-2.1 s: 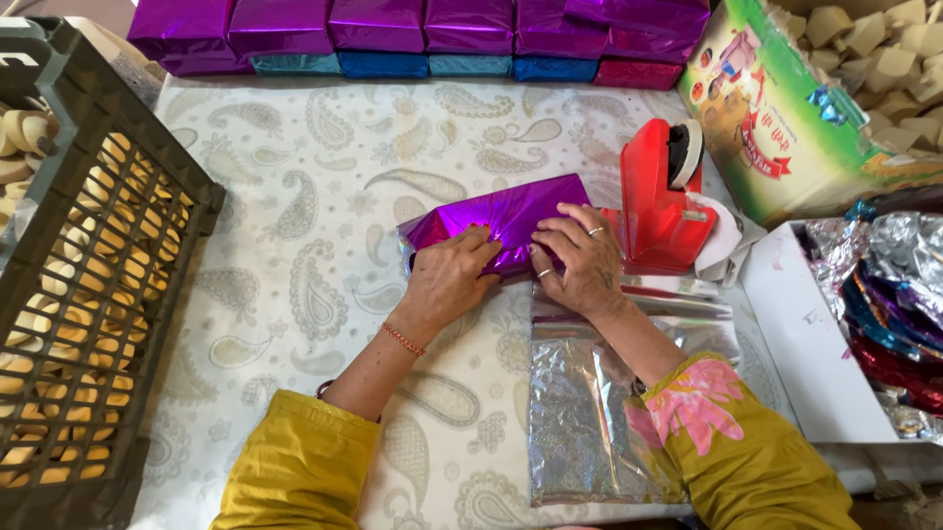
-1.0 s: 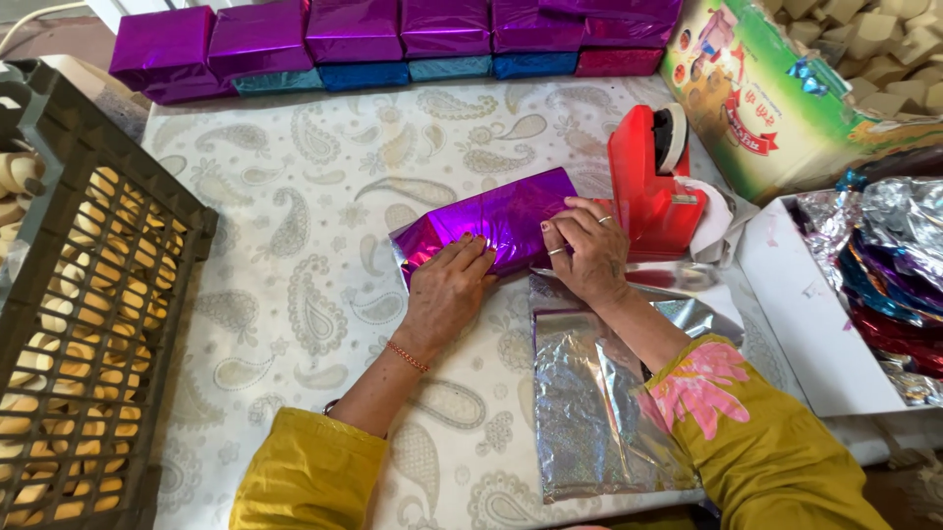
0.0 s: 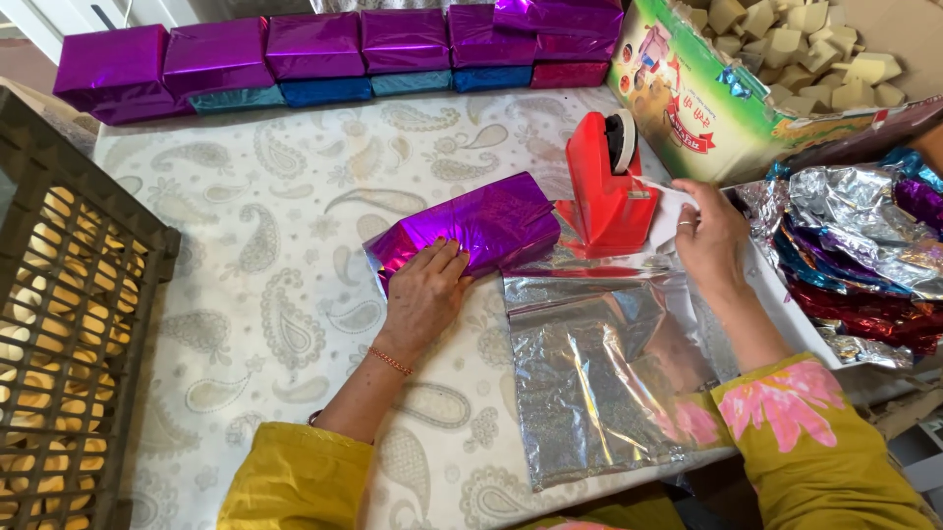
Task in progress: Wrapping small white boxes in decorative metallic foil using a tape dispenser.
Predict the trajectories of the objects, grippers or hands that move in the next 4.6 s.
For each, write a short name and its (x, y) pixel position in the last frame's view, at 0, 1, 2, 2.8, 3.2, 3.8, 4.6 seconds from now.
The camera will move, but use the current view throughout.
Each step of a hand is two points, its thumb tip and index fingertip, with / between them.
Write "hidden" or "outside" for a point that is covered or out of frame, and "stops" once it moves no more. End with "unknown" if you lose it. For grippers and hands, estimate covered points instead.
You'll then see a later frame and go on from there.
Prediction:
right hand: (683, 210)/(678, 181) (643, 176)/(648, 180) (649, 174)/(645, 170) (651, 189)/(649, 177) (653, 199)/(660, 187) (648, 203)/(656, 199) (646, 206)/(654, 203)

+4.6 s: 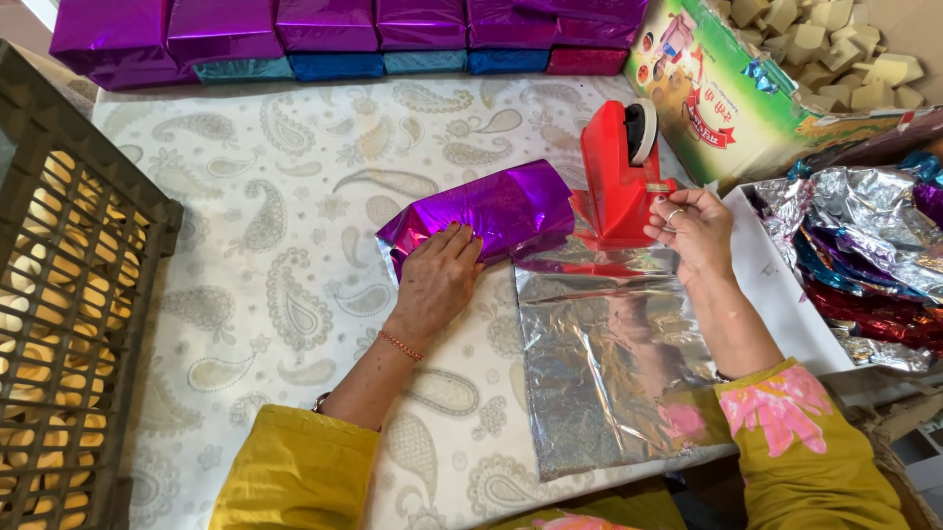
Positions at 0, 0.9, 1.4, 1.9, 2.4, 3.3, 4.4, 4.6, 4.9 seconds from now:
box wrapped in purple foil: (479, 218) (480, 216) (482, 217) (480, 216) (479, 217) (477, 217) (481, 216) (477, 208) (471, 197)
piece of clear tape: hidden hidden (659, 196) (664, 208) (530, 218) (505, 229) hidden hidden hidden
right hand: (661, 202)/(669, 199) (673, 189)/(657, 204) (660, 199)/(654, 208) (665, 206)/(660, 214) (534, 217)/(533, 221) (510, 225)/(524, 236) (508, 258)/(493, 218) (511, 247)/(490, 214) (512, 233)/(490, 203)

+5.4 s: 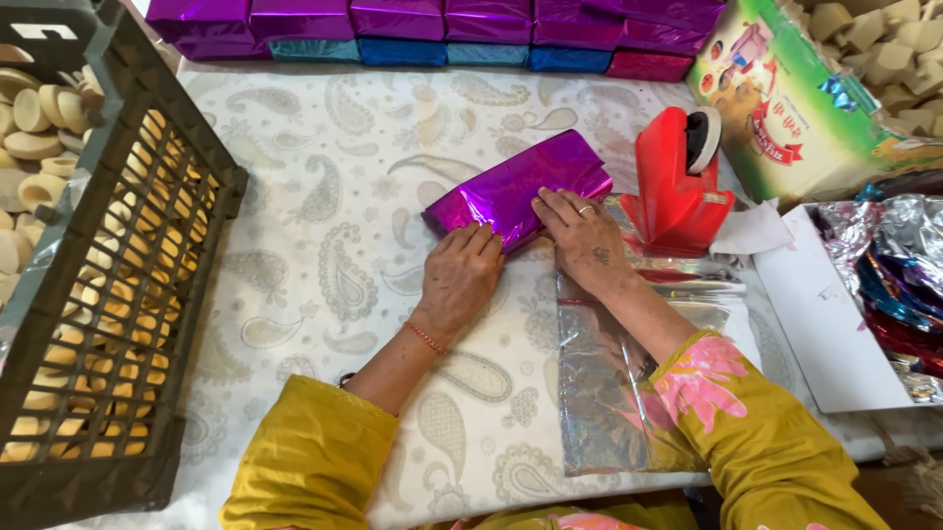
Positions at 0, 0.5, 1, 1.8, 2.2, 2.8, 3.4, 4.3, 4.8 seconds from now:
right hand: (556, 231)/(538, 201) (570, 237)/(568, 208) (749, 187)/(756, 182) (710, 184)/(706, 186) (722, 180)/(718, 173) (724, 189)/(717, 182) (719, 199)/(733, 187) (716, 218)/(723, 211) (713, 210)/(708, 217)

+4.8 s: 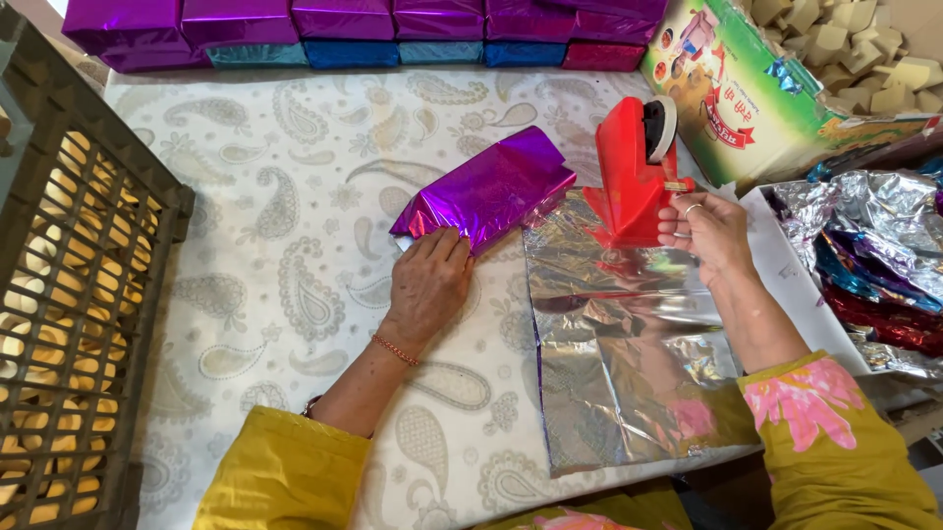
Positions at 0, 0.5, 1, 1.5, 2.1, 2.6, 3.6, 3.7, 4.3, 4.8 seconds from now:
piece of clear tape: hidden (676, 194) (676, 209) (536, 226) (474, 235) (476, 238) hidden hidden hidden hidden
left hand: (471, 258)/(463, 240) (471, 258)/(463, 240) (471, 253)/(468, 239) (464, 249)/(460, 216) (467, 261)/(459, 209) (466, 260)/(461, 211) (476, 259)/(466, 231) (470, 256)/(461, 227) (465, 244)/(459, 206) (522, 246)/(517, 204)
right hand: (678, 196)/(673, 204) (676, 201)/(672, 204) (675, 215)/(671, 216) (546, 232)/(541, 235) (475, 235)/(484, 242) (477, 241)/(495, 249) (538, 207)/(537, 178) (537, 206)/(535, 184) (552, 204)/(554, 188) (556, 221)/(537, 195)

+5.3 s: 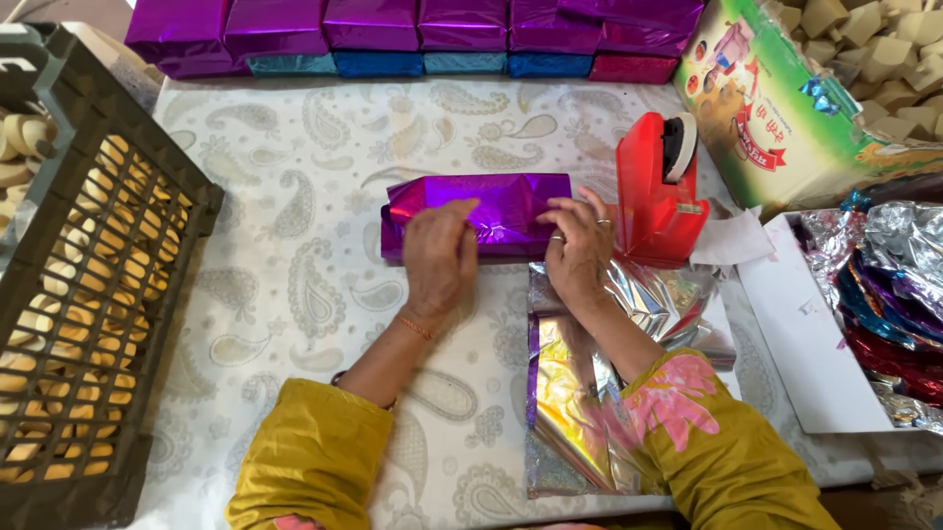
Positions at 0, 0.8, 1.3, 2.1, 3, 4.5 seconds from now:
left hand: (469, 227)/(474, 200) (520, 273)/(519, 231) (517, 273)/(516, 221) (512, 269)/(505, 222) stops
right hand: (560, 236)/(543, 221) (566, 230)/(550, 217) (619, 191)/(611, 181) (638, 205)/(640, 188) (691, 200)/(690, 197) (691, 217)/(704, 211)

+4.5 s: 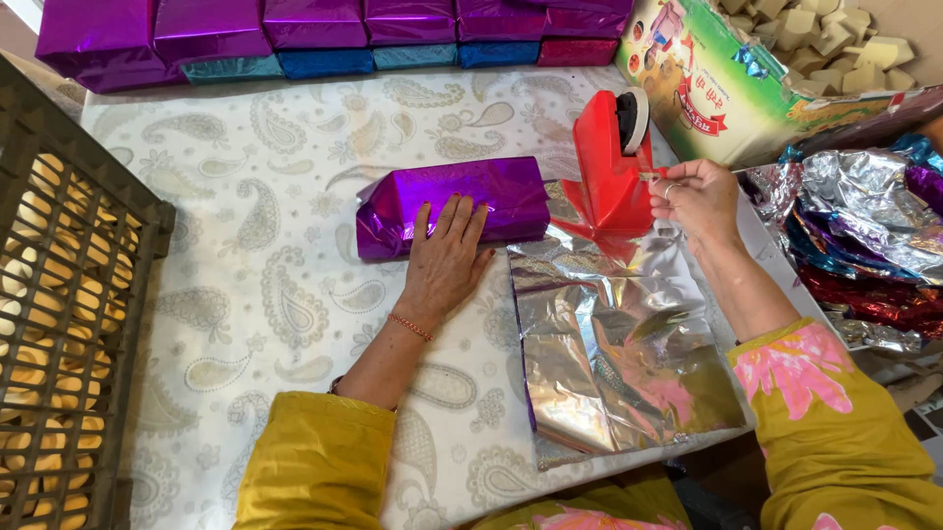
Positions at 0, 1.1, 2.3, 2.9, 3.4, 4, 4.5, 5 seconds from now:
piece of clear tape: hidden hidden (658, 181) (569, 202) (504, 205) (524, 194) (510, 203) (506, 205)
right hand: (654, 182)/(665, 175) (652, 186)/(648, 191) (662, 185)/(660, 192) (586, 197)/(580, 194) (509, 211)/(513, 205) (527, 195)/(525, 197) (512, 201)/(517, 209) (510, 206)/(523, 211)

